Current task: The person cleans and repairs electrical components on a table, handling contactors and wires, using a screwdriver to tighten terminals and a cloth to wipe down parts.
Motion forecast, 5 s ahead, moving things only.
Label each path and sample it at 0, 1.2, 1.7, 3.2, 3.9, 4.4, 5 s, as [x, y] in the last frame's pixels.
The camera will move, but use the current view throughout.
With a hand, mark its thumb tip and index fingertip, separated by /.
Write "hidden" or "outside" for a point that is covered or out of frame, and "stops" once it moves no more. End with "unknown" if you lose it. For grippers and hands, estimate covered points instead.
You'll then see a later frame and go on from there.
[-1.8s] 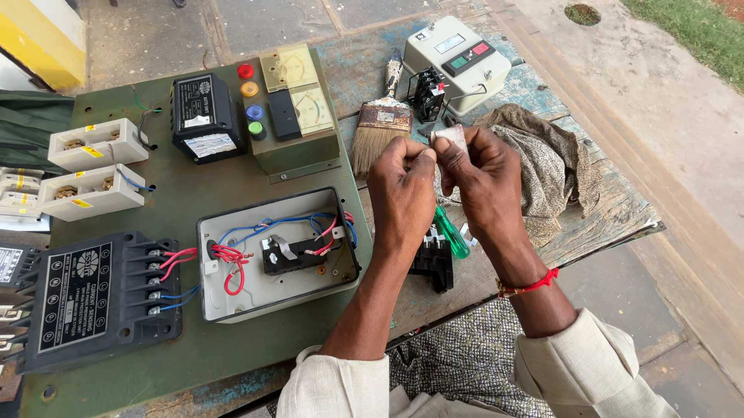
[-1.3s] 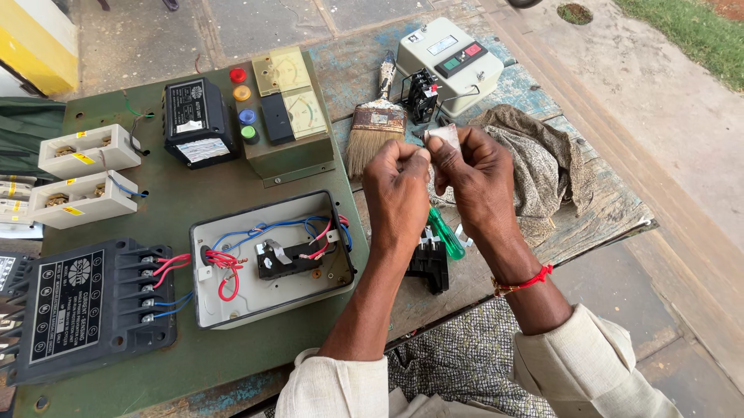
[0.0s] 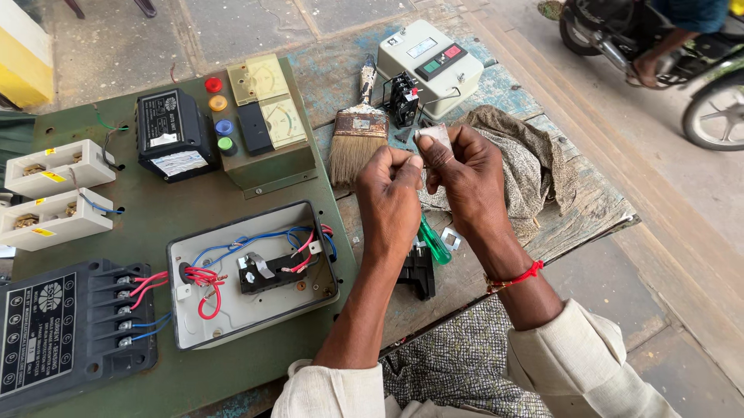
small folded piece of sandpaper: [435, 138] [444, 153] [442, 158] [439, 156] [433, 157] [431, 154] [432, 166]
left hand: [417, 160]/[418, 171] [419, 170]/[420, 168] [418, 171]/[419, 172] [416, 170]/[418, 192] stops
right hand: [426, 140]/[427, 149] [437, 154]/[439, 164] [433, 159]/[435, 167] [428, 179]/[431, 168] [424, 161]/[425, 162] [421, 154]/[424, 162] [422, 167]/[423, 173]

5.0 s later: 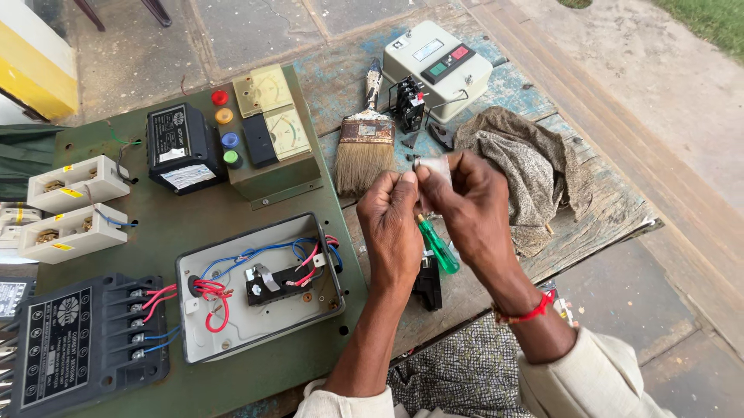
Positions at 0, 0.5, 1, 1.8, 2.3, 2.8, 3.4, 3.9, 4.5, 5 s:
small folded piece of sandpaper: [435, 170] [436, 161] [431, 168] [433, 167] [424, 167] [432, 166] [418, 175] [431, 173] stops
left hand: [410, 174]/[419, 200] [413, 176]/[417, 205] [406, 178]/[412, 203] [410, 174]/[412, 203] [400, 174]/[410, 197] [395, 170]/[403, 196] [388, 174]/[396, 200] [394, 177]/[400, 190] [412, 184]/[412, 187] [412, 193]/[416, 191]
right hand: [424, 171]/[427, 177] [428, 161]/[429, 171] [420, 168]/[425, 177] [423, 167]/[424, 174] [414, 169]/[420, 178] [423, 169]/[426, 177] [405, 171]/[411, 183] [435, 165]/[430, 183] [431, 167]/[432, 186] [425, 166]/[429, 184]

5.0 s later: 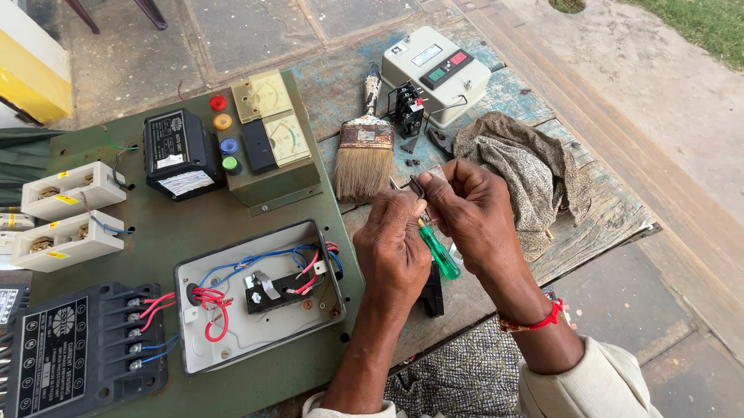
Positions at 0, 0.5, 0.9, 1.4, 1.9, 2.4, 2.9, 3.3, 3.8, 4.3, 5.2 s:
small folded piece of sandpaper: [434, 178] [435, 180] [435, 187] [433, 169] [427, 179] [429, 186] [425, 182] [423, 166] [448, 190] [446, 186] [440, 180]
small metal contact strip: [418, 189] [417, 189] [417, 187] [410, 186] [409, 184] [408, 183] [404, 184] [409, 192] [405, 198] [421, 185] [420, 189]
left hand: [414, 202]/[417, 201] [414, 200]/[415, 201] [411, 193]/[410, 196] [408, 194]/[407, 200] [405, 190]/[414, 208] [404, 188]/[415, 209] [396, 185]/[400, 207] [397, 188]/[403, 210] [394, 193]/[403, 209] [422, 195]/[420, 203] [419, 192]/[423, 194]
right hand: [426, 176]/[430, 193] [425, 179]/[431, 196] [425, 187]/[439, 210] [428, 169]/[431, 187] [425, 180]/[425, 184] [418, 185]/[426, 188] [416, 185]/[422, 187] [413, 168]/[431, 176] [448, 168]/[437, 184] [428, 190]/[433, 186] [434, 188]/[431, 190]

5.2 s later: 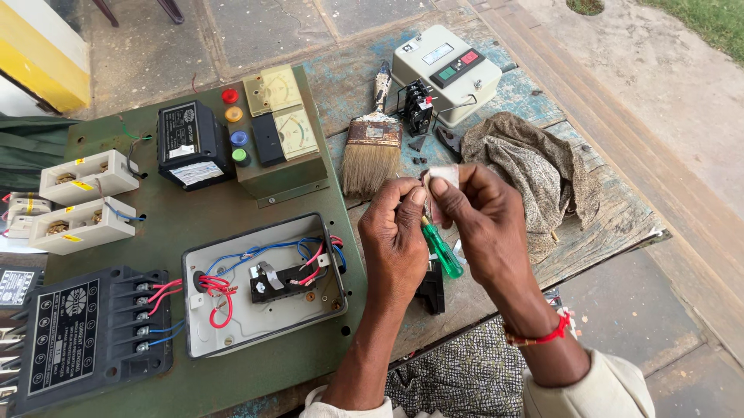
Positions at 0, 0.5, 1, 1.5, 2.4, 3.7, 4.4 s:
small folded piece of sandpaper: [444, 178] [443, 171] [441, 160] [456, 179] [441, 174] [438, 162] [439, 167]
right hand: [438, 185]/[435, 187] [436, 177]/[435, 183] [434, 163]/[437, 171] [473, 169]/[456, 156] [436, 187]/[443, 145] [423, 177]/[425, 175] [427, 182]/[427, 185]

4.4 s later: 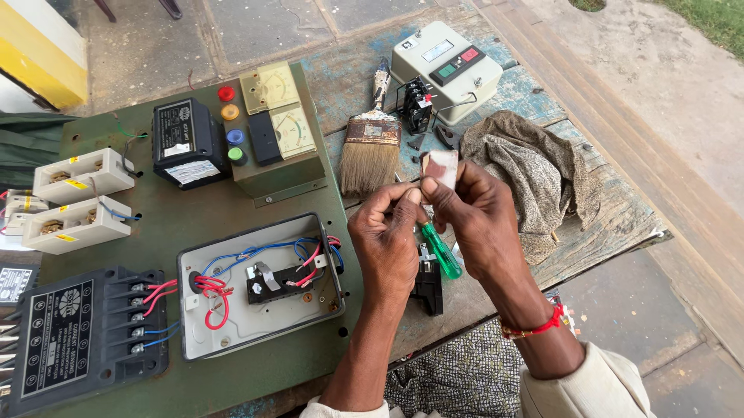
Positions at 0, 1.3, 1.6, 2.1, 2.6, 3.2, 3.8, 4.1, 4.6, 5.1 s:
small folded piece of sandpaper: [441, 168] [442, 176] [445, 173] [433, 175] [432, 179] [436, 171] [436, 189] [435, 188] [435, 190] [471, 173]
small metal contact strip: [418, 181] [416, 204] [411, 202] [402, 189] stops
left hand: [417, 193]/[422, 190] [401, 187]/[412, 215] [404, 191]/[411, 211] [411, 190]/[420, 212] [407, 192]/[419, 211] [411, 189]/[420, 215] stops
right hand: [428, 184]/[428, 187] [426, 212]/[435, 203] [431, 201]/[431, 192] [425, 191]/[424, 189] [422, 195]/[426, 194] [429, 187]/[433, 192] [427, 202]/[430, 204] [426, 201]/[431, 204] [425, 203]/[430, 205] [456, 190]/[460, 184]

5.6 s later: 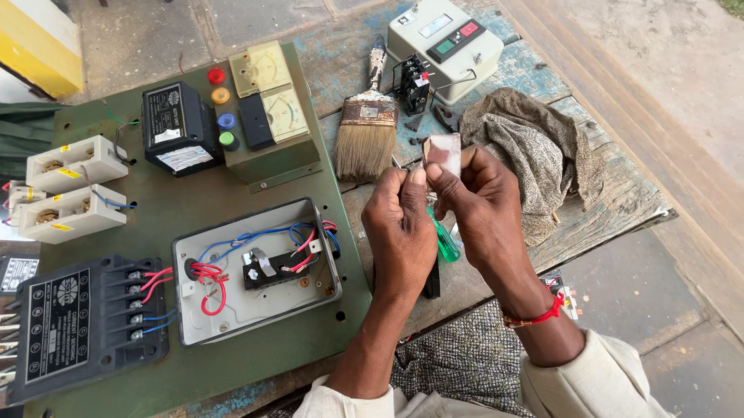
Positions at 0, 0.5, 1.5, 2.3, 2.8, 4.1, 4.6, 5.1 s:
small folded piece of sandpaper: [443, 153] [447, 148] [455, 159] [453, 171] [439, 170] stops
small metal contact strip: [414, 167] [416, 166] [424, 188] [413, 216] [422, 217] stops
left hand: [418, 177]/[421, 193] [417, 175]/[416, 196] [392, 182]/[424, 210] [407, 181]/[414, 210] [413, 182]/[422, 207] [405, 181]/[417, 206] [410, 184]/[418, 213] [406, 180]/[419, 205]
right hand: [434, 171]/[439, 177] [432, 158]/[441, 168] [439, 192]/[443, 190] [448, 194]/[469, 140] [433, 185]/[435, 183] [429, 187]/[433, 189] [433, 181]/[437, 183] [428, 178]/[434, 181]

